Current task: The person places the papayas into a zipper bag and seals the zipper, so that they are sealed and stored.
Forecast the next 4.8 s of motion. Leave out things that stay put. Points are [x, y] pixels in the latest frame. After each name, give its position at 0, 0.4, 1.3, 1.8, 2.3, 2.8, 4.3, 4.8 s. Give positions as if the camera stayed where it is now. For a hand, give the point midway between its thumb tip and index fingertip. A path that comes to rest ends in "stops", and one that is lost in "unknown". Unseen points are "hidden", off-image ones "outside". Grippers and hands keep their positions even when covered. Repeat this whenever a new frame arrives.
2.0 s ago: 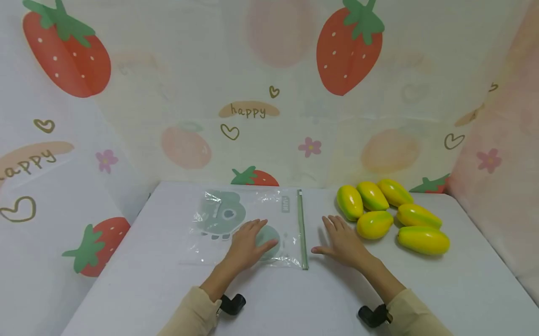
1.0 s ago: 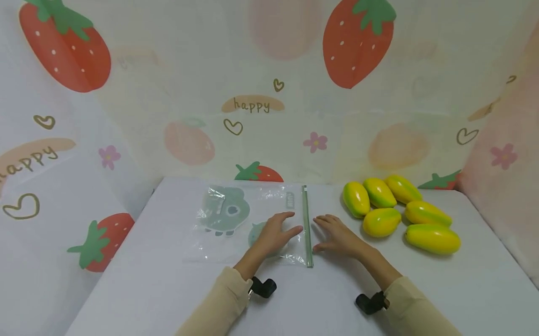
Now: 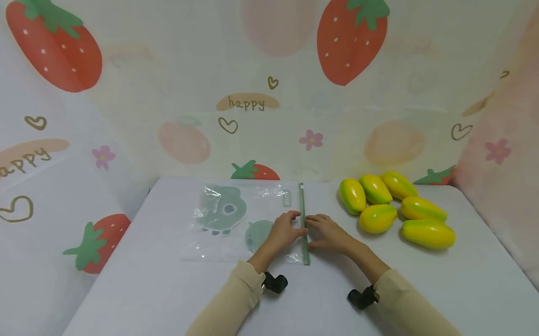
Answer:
left hand: [299, 218] [300, 221] [295, 218] [293, 223] [292, 225] [290, 227] [285, 233] [285, 231]
right hand: [300, 229] [299, 230] [299, 232] [299, 232] [299, 232] [298, 233] [301, 230] [320, 218]

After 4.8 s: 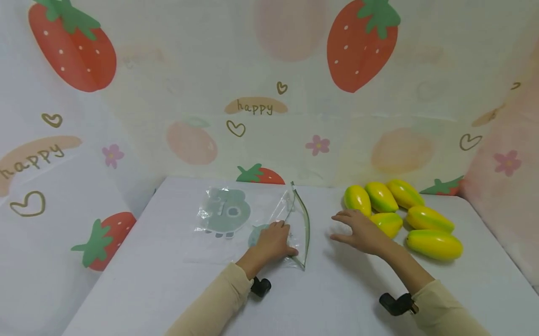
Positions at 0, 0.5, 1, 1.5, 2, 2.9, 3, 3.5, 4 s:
left hand: [288, 235] [288, 234] [288, 234] [287, 234] [288, 234] [288, 228] [288, 228] [288, 224] [290, 222]
right hand: [325, 224] [351, 214] [363, 217] [366, 220] stops

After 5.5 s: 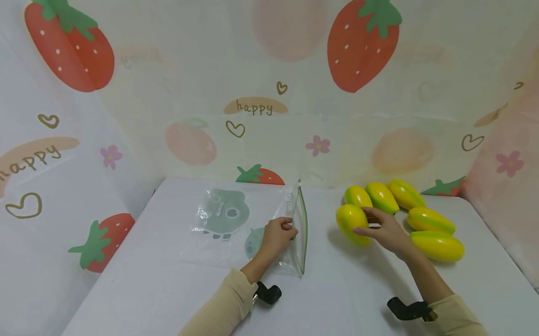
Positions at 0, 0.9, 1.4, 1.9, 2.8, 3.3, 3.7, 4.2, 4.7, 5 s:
yellow-green papaya: [354, 225] [334, 218] [320, 210] [314, 210] [309, 217] [302, 215] [300, 210] [295, 207] [291, 208] [291, 208]
left hand: [290, 223] [293, 221] [296, 221] [297, 219] [299, 215] [303, 219] [302, 219] stops
right hand: [348, 215] [330, 205] [318, 199] [312, 199] [307, 209] [304, 207] [301, 204] [299, 204] [304, 203] [316, 197]

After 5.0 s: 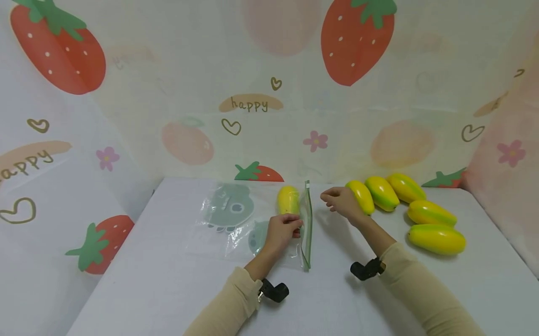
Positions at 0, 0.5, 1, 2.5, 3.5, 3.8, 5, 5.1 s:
yellow-green papaya: [360, 198] [360, 198] [357, 199] [357, 196] [356, 200] [352, 203] [325, 210] [323, 211]
right hand: [315, 194] [336, 186] [346, 185] [347, 193] [347, 192] [344, 194] [321, 199] [319, 199]

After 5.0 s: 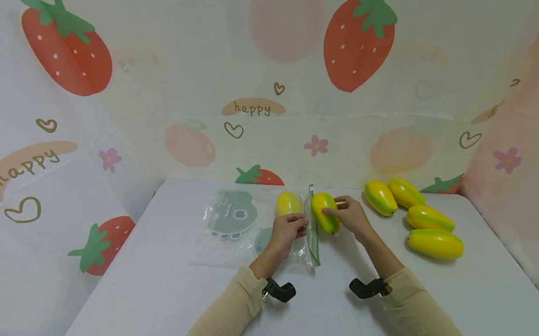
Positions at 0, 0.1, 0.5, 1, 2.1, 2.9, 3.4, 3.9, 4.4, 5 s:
yellow-green papaya: [325, 213] [323, 214] [317, 217] [311, 224] [292, 207] stops
right hand: [322, 202] [320, 202] [312, 206] [309, 217] [303, 207] [321, 197] [335, 191] [349, 188] [360, 185] [362, 188]

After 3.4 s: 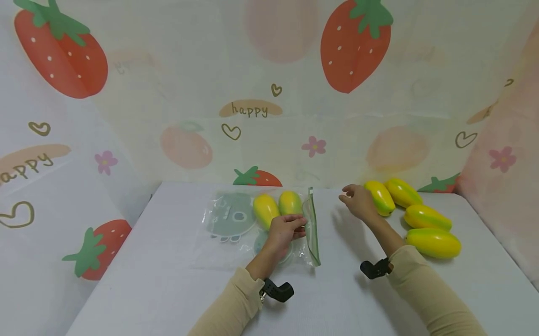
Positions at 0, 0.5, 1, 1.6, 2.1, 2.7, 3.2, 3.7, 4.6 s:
yellow-green papaya: [379, 198] [379, 198] [377, 196] [376, 196] [375, 196] [377, 196] [377, 195] [377, 196] [361, 202]
right hand: [333, 191] [347, 188] [358, 186] [360, 188] [360, 188] [363, 188] [363, 187] [364, 189] [352, 195]

